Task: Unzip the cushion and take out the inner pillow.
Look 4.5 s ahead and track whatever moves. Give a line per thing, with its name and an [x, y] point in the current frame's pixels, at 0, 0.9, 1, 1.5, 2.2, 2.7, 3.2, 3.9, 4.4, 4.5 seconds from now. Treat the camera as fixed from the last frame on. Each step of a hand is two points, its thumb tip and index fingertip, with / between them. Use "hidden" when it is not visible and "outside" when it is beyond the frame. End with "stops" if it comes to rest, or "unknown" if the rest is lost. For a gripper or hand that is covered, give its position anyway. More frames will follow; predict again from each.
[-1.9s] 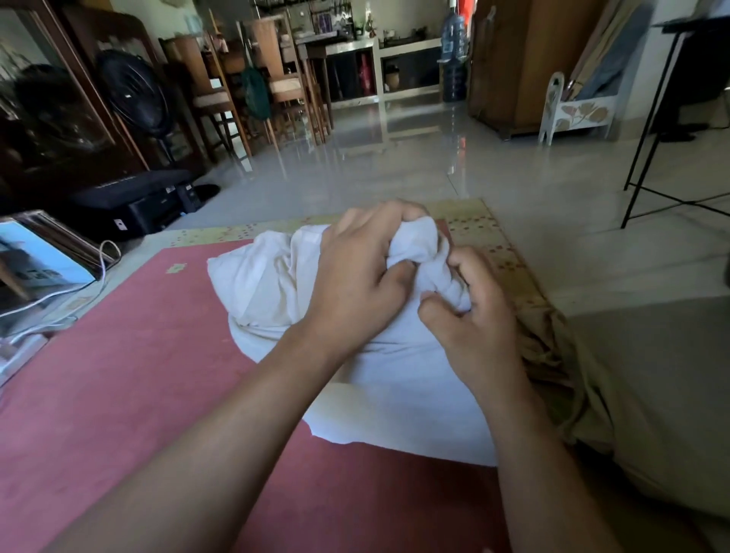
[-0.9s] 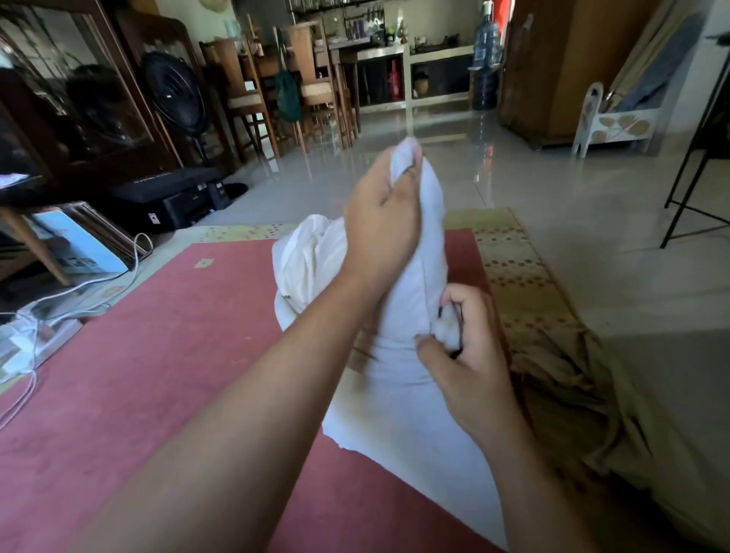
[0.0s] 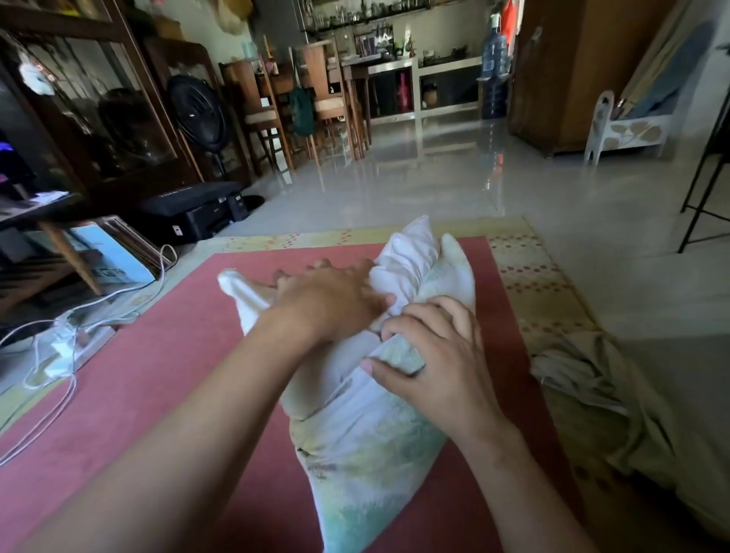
white inner pillow: [354, 348] [369, 342] [377, 343] [408, 359] [401, 363] [392, 358] [409, 297] [352, 348] [345, 327] [346, 324]
green and white patterned cushion cover: [371, 439] [369, 457] [370, 464] [401, 461] [400, 468] [389, 461] [399, 421] [368, 481] [345, 498] [348, 502]
left hand: [392, 291]/[370, 265] [436, 294]/[421, 240] [436, 297]/[431, 246] [436, 338]/[446, 282] [429, 330]/[452, 265] [386, 329]/[432, 294] [419, 229]/[457, 215] [392, 301]/[380, 301] [303, 306]/[323, 270] [301, 310]/[319, 273]
right hand: [365, 361]/[387, 339] [414, 369]/[439, 384] [427, 379]/[440, 388] [481, 328]/[506, 285] [492, 348]/[488, 311] [499, 348]/[493, 346] [484, 341]/[471, 314] [361, 413]/[366, 399] [333, 440]/[346, 436] [331, 453]/[347, 445]

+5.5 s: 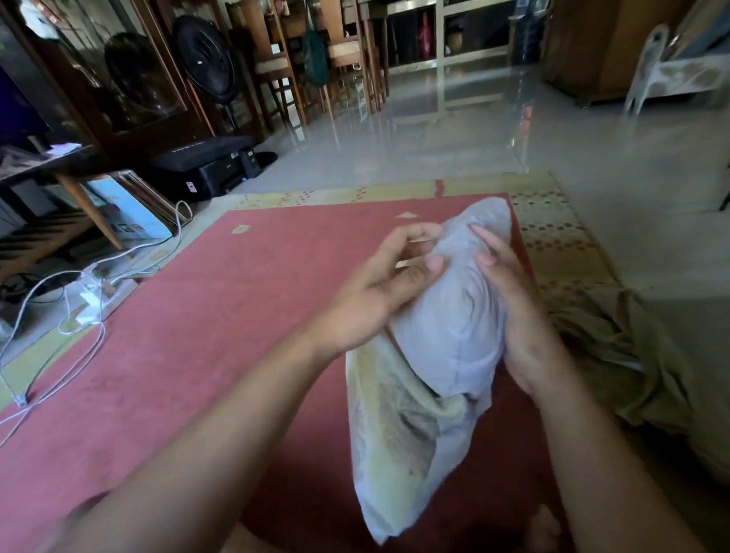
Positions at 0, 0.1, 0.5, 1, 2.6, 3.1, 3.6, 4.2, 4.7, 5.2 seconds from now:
white inner pillow: [451, 314] [484, 310] [524, 333] [511, 317] [504, 323] [492, 304] [502, 258] [563, 329] [532, 329] [519, 329]
green and white patterned cushion cover: [405, 439] [413, 433] [426, 413] [426, 414] [415, 435] [418, 423] [366, 290] [424, 353] [393, 336] [366, 337]
left hand: [440, 264]/[441, 240] [469, 315]/[463, 300] [491, 404]/[498, 366] [515, 410]/[511, 383] [450, 326]/[455, 293] [401, 270]/[408, 270] [389, 200]/[410, 192] [489, 241]/[466, 218] [384, 245]/[409, 239] [450, 310]/[441, 254]
right hand: [468, 257]/[460, 228] [512, 261]/[492, 227] [541, 308]/[555, 278] [508, 323]/[527, 275] [562, 281]/[576, 276] [583, 267]/[598, 282] [607, 258]/[639, 202] [591, 220]/[638, 195] [607, 240]/[650, 221] [603, 233]/[660, 211]

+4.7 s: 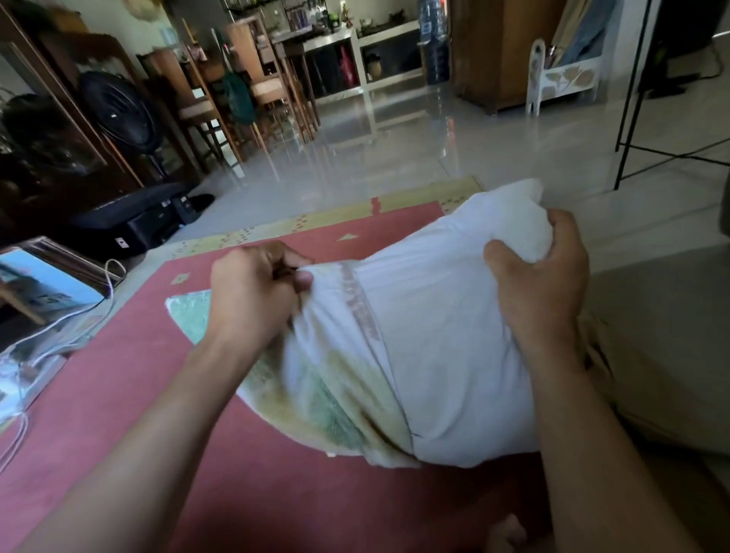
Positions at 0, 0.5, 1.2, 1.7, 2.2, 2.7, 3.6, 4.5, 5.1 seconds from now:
white inner pillow: [445, 336] [439, 339] [435, 346] [496, 343] [481, 353] [462, 363] [457, 332] [473, 326] [449, 319]
green and white patterned cushion cover: [314, 371] [282, 379] [304, 370] [309, 393] [305, 381] [317, 396] [336, 378] [342, 339] [312, 348]
left hand: [292, 279]/[312, 270] [362, 334]/[348, 279] [326, 342]/[298, 274] [357, 308]/[355, 276] [307, 288]/[301, 281] [316, 316]/[308, 311] [349, 324]/[335, 279] [394, 380]/[398, 336] [380, 396]/[366, 334]
right hand: [488, 242]/[522, 218] [484, 236]/[529, 207] [477, 256]/[495, 195] [357, 297]/[374, 275] [390, 290]/[403, 290] [402, 271]/[418, 270] [422, 315]/[415, 295] [420, 393]/[414, 313] [390, 342]/[382, 335]

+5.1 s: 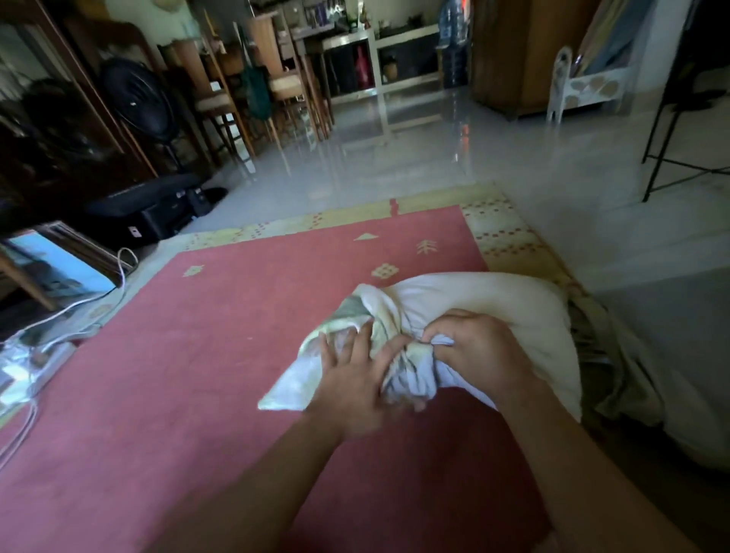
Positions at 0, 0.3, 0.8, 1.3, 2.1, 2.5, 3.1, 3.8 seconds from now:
white inner pillow: [485, 325] [508, 336] [483, 338] [454, 335] [461, 403] stops
green and white patterned cushion cover: [348, 348] [350, 354] [325, 351] [278, 360] [369, 343] [394, 350] [386, 341] [262, 301]
left hand: [419, 401]/[403, 335] [393, 376]/[380, 337] [294, 369]/[312, 346] [222, 341]/[243, 322] [368, 298]/[369, 265] [409, 375]/[391, 333] [391, 365]/[382, 333] [273, 302]/[249, 268]
right hand: [433, 346]/[423, 338] [449, 328]/[438, 325] [461, 324]/[453, 319] [482, 312]/[472, 308] [415, 382]/[409, 329] [423, 357]/[422, 344] [425, 363]/[438, 329] [431, 372]/[434, 338]

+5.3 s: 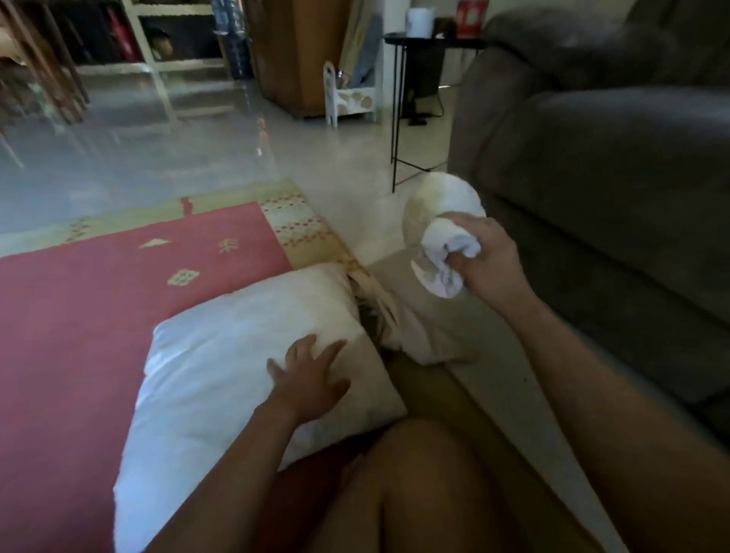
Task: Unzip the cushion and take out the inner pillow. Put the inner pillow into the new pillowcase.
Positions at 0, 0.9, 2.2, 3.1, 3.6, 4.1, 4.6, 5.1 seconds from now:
white inner pillow: [245, 382] [245, 382] [245, 382] [245, 382] [245, 382] [245, 382] [245, 382] [156, 424]
green and white patterned cushion cover: [441, 228] [480, 340] stops
beige zippered pillowcase: [405, 325] [401, 304] [69, 355] [125, 294] [110, 132] [250, 259] [185, 276] [141, 285]
left hand: [349, 378]/[343, 337] [348, 418]/[351, 377] [89, 309]/[14, 228] outside outside [184, 313]/[182, 318] [49, 307]/[45, 308] [244, 315]/[240, 276]
right hand: [444, 255]/[443, 228] [391, 269]/[389, 273] [138, 191]/[124, 183] [226, 263]/[196, 234] [251, 75]/[234, 60] [326, 273]/[333, 276] [280, 283]/[279, 289] [271, 273]/[265, 285]

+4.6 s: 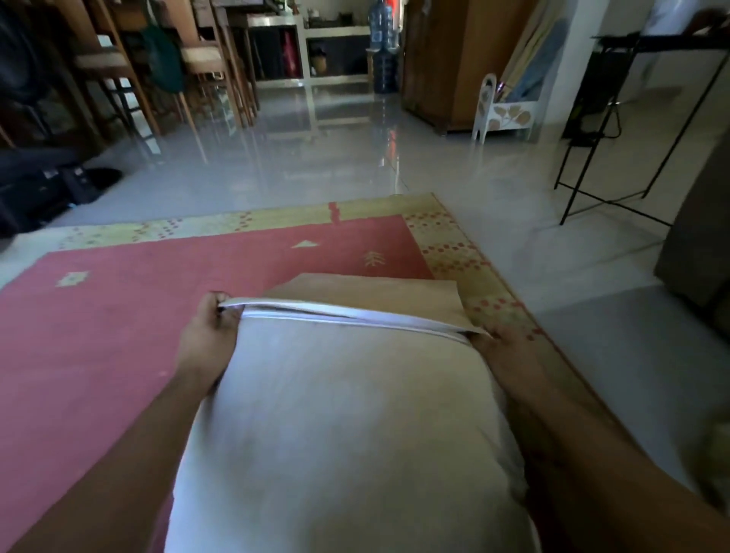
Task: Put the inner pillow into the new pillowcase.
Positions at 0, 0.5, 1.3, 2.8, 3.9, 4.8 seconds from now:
white inner pillow: [354, 439] [342, 495] [360, 484] [393, 505] [375, 456] [375, 456]
beige zippered pillowcase: [365, 302] [371, 333] [454, 330] [498, 354] [425, 323] [394, 303]
left hand: [234, 308]/[231, 309] [539, 430]/[499, 348] [483, 424]/[425, 369] [455, 422]/[475, 426] [329, 330]/[289, 324] [270, 280]/[281, 286]
right hand: [468, 331]/[463, 338] [528, 346]/[508, 357] [491, 310]/[487, 352] [483, 373]/[525, 376] [514, 351]/[539, 349] [509, 309]/[494, 308]

